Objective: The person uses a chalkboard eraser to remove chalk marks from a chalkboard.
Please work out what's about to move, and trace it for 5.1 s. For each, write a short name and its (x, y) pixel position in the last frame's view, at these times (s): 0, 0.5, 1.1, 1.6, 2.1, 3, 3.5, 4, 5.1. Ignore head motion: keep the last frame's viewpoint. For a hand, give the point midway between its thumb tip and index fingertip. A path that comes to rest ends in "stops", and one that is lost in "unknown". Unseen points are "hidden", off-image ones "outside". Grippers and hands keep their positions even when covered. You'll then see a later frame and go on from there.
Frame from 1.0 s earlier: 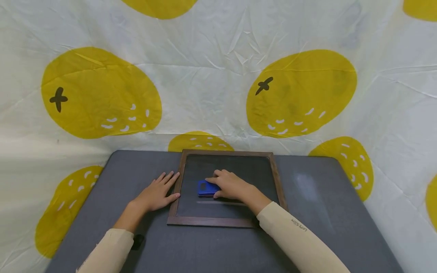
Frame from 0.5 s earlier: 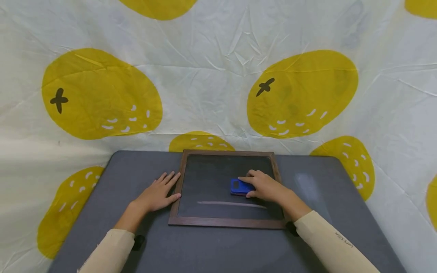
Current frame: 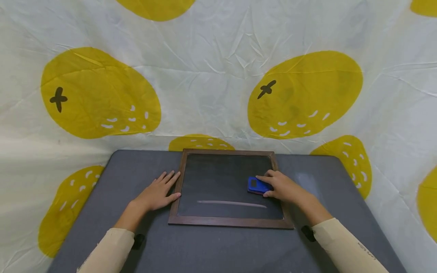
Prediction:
blue chalkboard eraser: (259, 186) (260, 193) (261, 208) (258, 208) (241, 206) (196, 200) (189, 198) (190, 196) (191, 195)
right hand: (265, 187) (265, 195) (266, 211) (262, 211) (244, 208) (198, 203) (192, 200) (192, 197) (194, 197)

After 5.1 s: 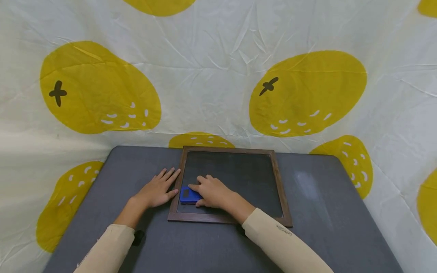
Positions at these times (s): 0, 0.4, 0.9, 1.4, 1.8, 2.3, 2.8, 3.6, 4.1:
blue chalkboard eraser: (192, 194) (196, 198) (213, 198) (241, 192) (260, 189) (260, 189) (259, 184) (290, 162) (305, 168)
right hand: (195, 196) (199, 200) (217, 200) (246, 194) (266, 191) (265, 191) (266, 186) (295, 163) (312, 171)

